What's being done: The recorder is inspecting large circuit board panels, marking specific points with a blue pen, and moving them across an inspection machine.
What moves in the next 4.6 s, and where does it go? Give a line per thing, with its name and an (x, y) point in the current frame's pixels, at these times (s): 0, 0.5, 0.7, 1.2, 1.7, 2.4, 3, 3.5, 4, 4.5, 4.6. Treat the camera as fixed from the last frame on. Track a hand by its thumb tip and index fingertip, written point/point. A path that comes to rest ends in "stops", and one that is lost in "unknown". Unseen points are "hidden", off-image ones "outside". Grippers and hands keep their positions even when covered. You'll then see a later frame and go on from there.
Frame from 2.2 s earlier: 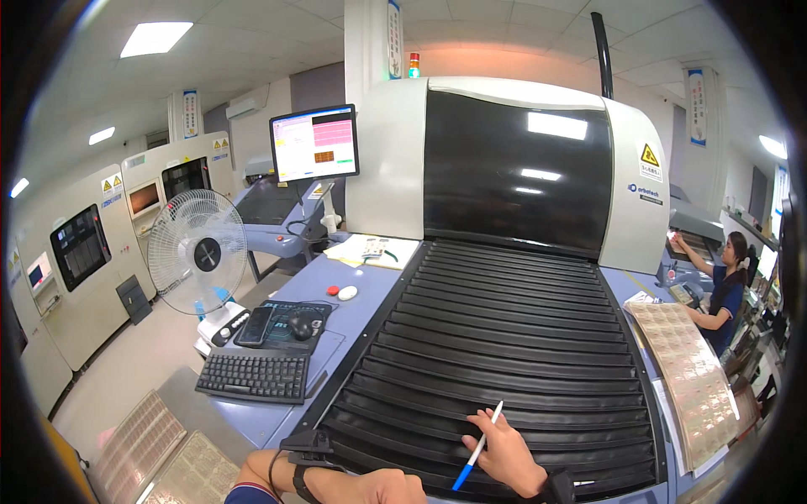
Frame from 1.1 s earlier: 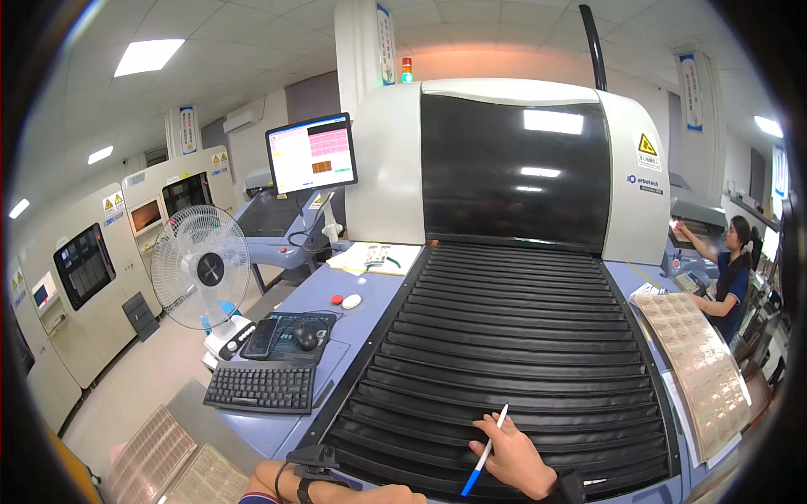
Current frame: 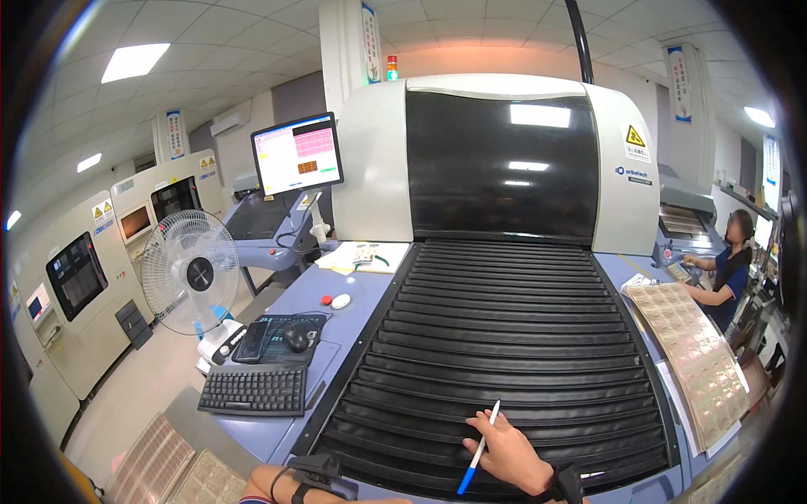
left hand: outside (442, 491)/(452, 492) (454, 466)/(467, 464) (449, 497)/(468, 492) (447, 503)/(463, 502) outside outside/(489, 500) outside outside outside outside

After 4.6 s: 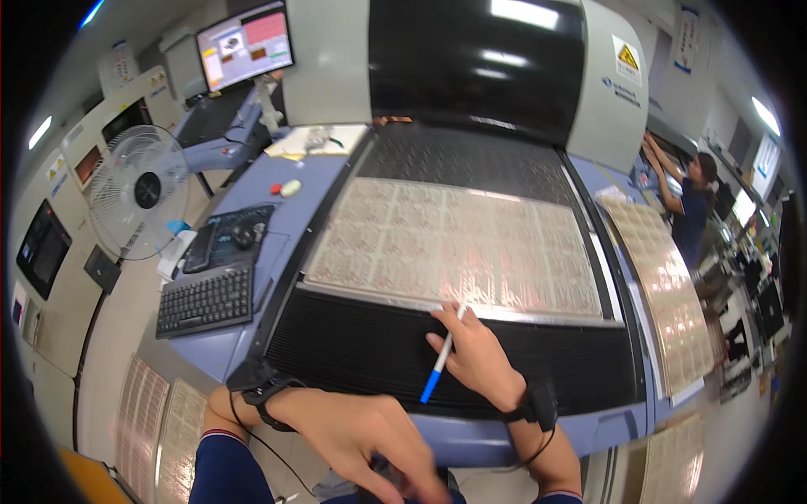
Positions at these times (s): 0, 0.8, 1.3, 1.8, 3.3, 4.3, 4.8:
white pen with blue cap: (443, 354) (474, 336) (478, 332) (512, 306) (555, 421) (595, 410) (585, 401)
large copper circuit board panel: (454, 244) (454, 244) (454, 244) (441, 237) (350, 336) (233, 317) (169, 456)
left hand: outside/(416, 499) outside outside (365, 272)/(342, 252) (211, 371)/(205, 349) (154, 460)/(148, 432) outside
right hand: (436, 339)/(442, 314) (457, 325)/(462, 302) (457, 321)/(461, 300) (490, 297)/(499, 278) (514, 409)/(517, 408) (572, 393)/(570, 397) (568, 385)/(565, 387)

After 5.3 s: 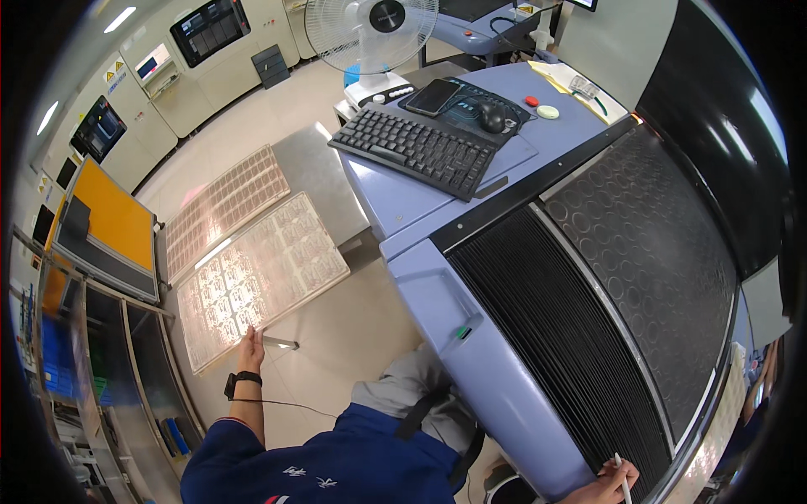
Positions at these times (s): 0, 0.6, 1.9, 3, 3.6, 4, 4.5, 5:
white pen with blue cap: (624, 480) (627, 488) outside outside hidden hidden outside outside
large copper circuit board panel: outside outside outside outside hidden hidden hidden (734, 415)
left hand: (246, 327)/(249, 324) (322, 303)/(312, 280) (334, 275)/(343, 264) (332, 256)/(334, 249) (390, 171)/(390, 165) (415, 190)/(409, 188) (423, 193)/(416, 189) (426, 203)/(419, 199)
right hand: (631, 461)/(622, 462) (632, 461)/(624, 460) (610, 486)/(606, 487) outside unknown

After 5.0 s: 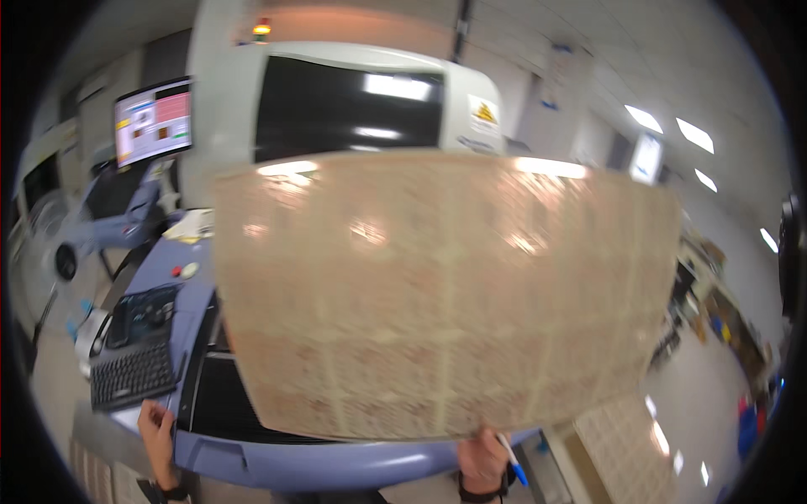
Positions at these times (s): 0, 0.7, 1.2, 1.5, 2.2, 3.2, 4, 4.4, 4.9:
white pen with blue cap: (512, 459) (535, 457) (476, 377) (356, 328) (358, 375) (401, 355) (337, 371) (332, 394) (327, 404)
large copper circuit board panel: (444, 296) (375, 369) (308, 331) (338, 261) (327, 308) (322, 304) (324, 294) (324, 294) hidden
left hand: (167, 412)/(161, 413) (173, 414)/(169, 416) (167, 417)/(162, 418) (167, 412)/(162, 414) (191, 403)/(183, 387) (218, 369)/(208, 352) outside outside (244, 490)/(264, 499)
right hand: (483, 435)/(493, 406) (492, 441)/(490, 420) (416, 353)/(412, 320) (346, 319)/(355, 287) (339, 373)/(344, 347) (392, 352)/(406, 347) (324, 363)/(328, 337) (314, 388)/(315, 366) (310, 400)/(307, 377)

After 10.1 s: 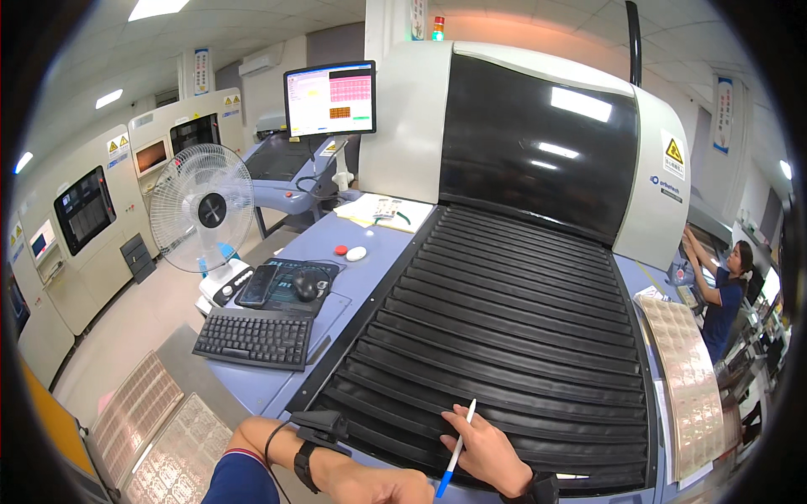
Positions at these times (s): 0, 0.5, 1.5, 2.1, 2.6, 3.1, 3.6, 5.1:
white pen with blue cap: (456, 449) (459, 451) (459, 449) (458, 448) (457, 450) (461, 443) (471, 438) (645, 301)
large copper circuit board panel: hidden hidden hidden hidden hidden hidden (543, 267) (595, 262)
left hand: outside outside outside outside outside (444, 501)/(445, 499) (461, 479)/(476, 467) (379, 325)/(373, 325)
right hand: (444, 440)/(450, 415) (447, 441)/(451, 415) (446, 440)/(451, 416) (446, 440)/(452, 416) (445, 440)/(448, 416) (450, 437)/(455, 413) (463, 427)/(468, 403) (626, 277)/(622, 287)

